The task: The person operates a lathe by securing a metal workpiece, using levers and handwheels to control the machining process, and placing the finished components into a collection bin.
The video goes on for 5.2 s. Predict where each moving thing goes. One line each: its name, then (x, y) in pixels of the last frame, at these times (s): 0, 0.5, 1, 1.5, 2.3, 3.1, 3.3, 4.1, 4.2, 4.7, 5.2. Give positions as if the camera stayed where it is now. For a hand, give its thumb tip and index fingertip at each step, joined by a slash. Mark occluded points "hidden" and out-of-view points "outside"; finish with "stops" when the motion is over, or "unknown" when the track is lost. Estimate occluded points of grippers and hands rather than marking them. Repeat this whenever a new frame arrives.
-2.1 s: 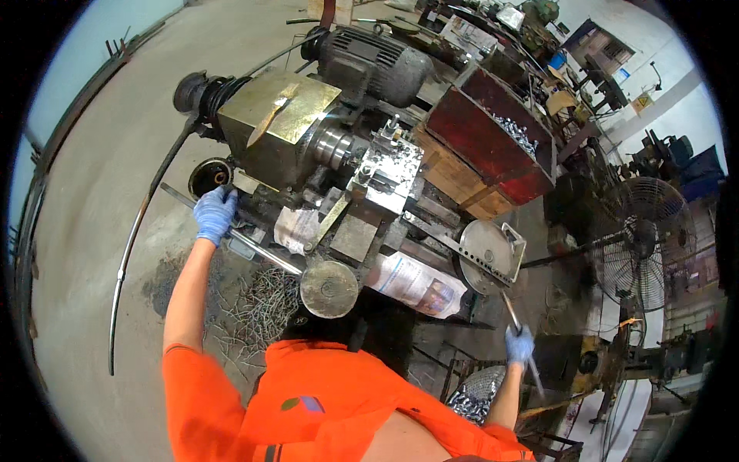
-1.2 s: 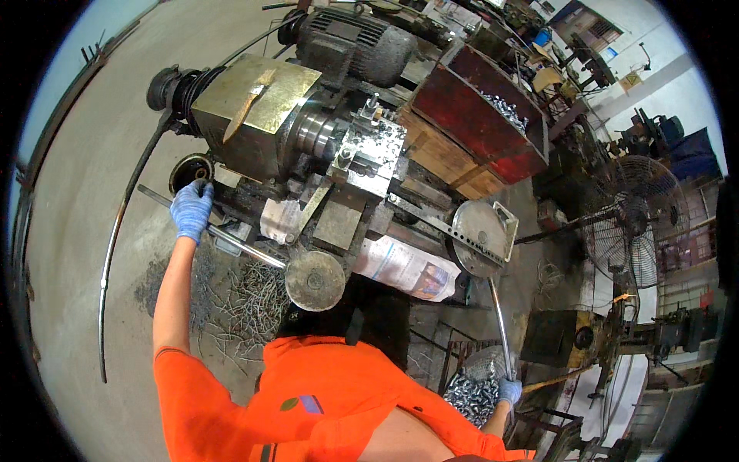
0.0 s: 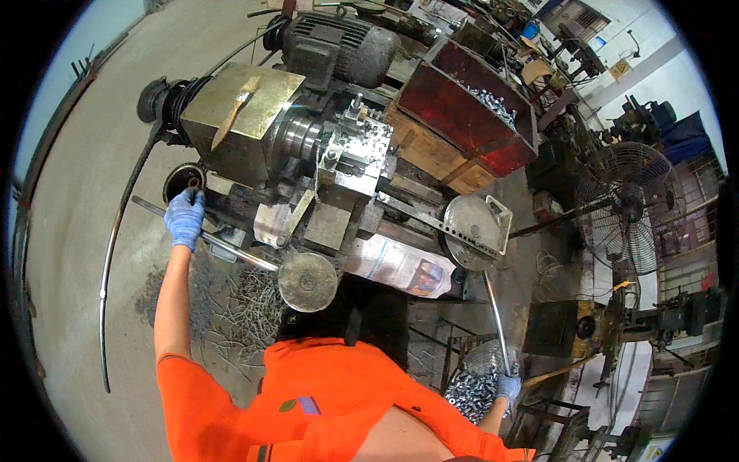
steel feed lever on large disc: (498, 321) (498, 322) (498, 323) (495, 323) (495, 326) (494, 328) (494, 329) (495, 327) (497, 326) (523, 260) (539, 253)
right hand: (503, 374)/(510, 378) (500, 377)/(509, 380) (499, 378)/(508, 381) (497, 378)/(507, 383) (496, 381)/(503, 384) (492, 383)/(502, 386) (491, 382)/(502, 386) (490, 370)/(502, 371) (488, 349)/(502, 350) (524, 269)/(537, 264) (497, 299)/(509, 296)

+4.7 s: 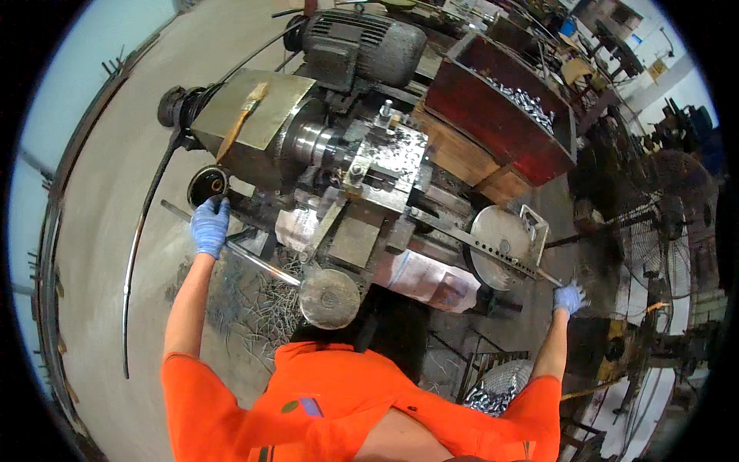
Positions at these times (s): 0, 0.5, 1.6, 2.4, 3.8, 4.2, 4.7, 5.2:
long curved clamping lever: (139, 231) (139, 231) (135, 238) (133, 232) (154, 251) stops
steel feed lever on large disc: (558, 284) (576, 279) stops
wooden-handled brush: (241, 120) (241, 120) (241, 120) (241, 120) (241, 120) (227, 115) (297, 170) (337, 172)
small metal workpiece: (337, 151) (337, 151) (337, 151) (335, 146) (530, 73) hidden hidden hidden
left hand: (225, 200)/(222, 199) (194, 231)/(196, 229) (154, 232)/(153, 225) (142, 239)/(134, 251) (204, 164)/(185, 140) (221, 142)/(216, 127) (282, 189)/(283, 172) (329, 186)/(329, 176)
right hand: (559, 287)/(573, 282) (528, 318)/(541, 315) (366, 197)/(365, 201) (318, 172)/(342, 158) (497, 112)/(520, 94) (456, 260)/(465, 246) (446, 295)/(453, 283) (460, 305)/(464, 295)

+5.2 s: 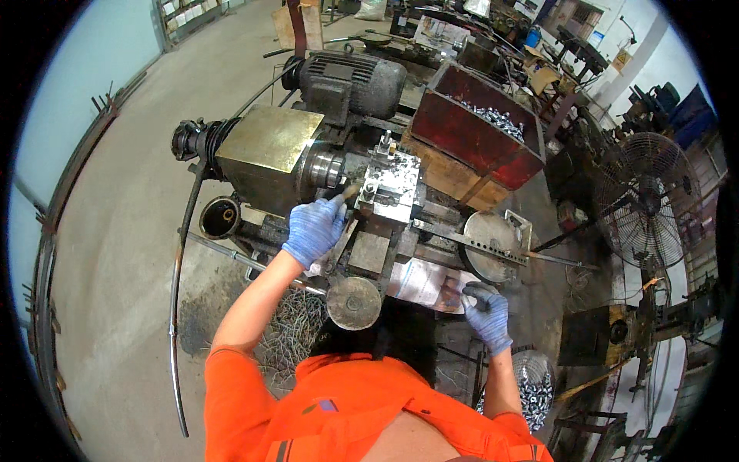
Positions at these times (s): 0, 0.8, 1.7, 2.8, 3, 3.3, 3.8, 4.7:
long curved clamping lever: (177, 271) (177, 271) (177, 271) (177, 271) (177, 271) (177, 271) (177, 271) (181, 287)
wooden-handled brush: (348, 194) (265, 146) stops
small metal workpiece: hidden hidden (519, 377) (461, 278) (399, 266) (387, 261) (368, 239) (349, 177)
left hand: (342, 206)/(340, 198) (231, 168)/(225, 156) (262, 250)/(260, 245) (376, 250)/(372, 236) (407, 266)/(404, 263) (390, 259)/(388, 263) (331, 257)/(330, 246) (188, 295)/(185, 300)
right hand: (463, 299)/(466, 290) (500, 321)/(505, 320) (514, 372)/(521, 380) (466, 297)/(468, 285) (389, 301)/(395, 281) (378, 299)/(382, 281) (366, 269)/(367, 253) (337, 195)/(357, 184)

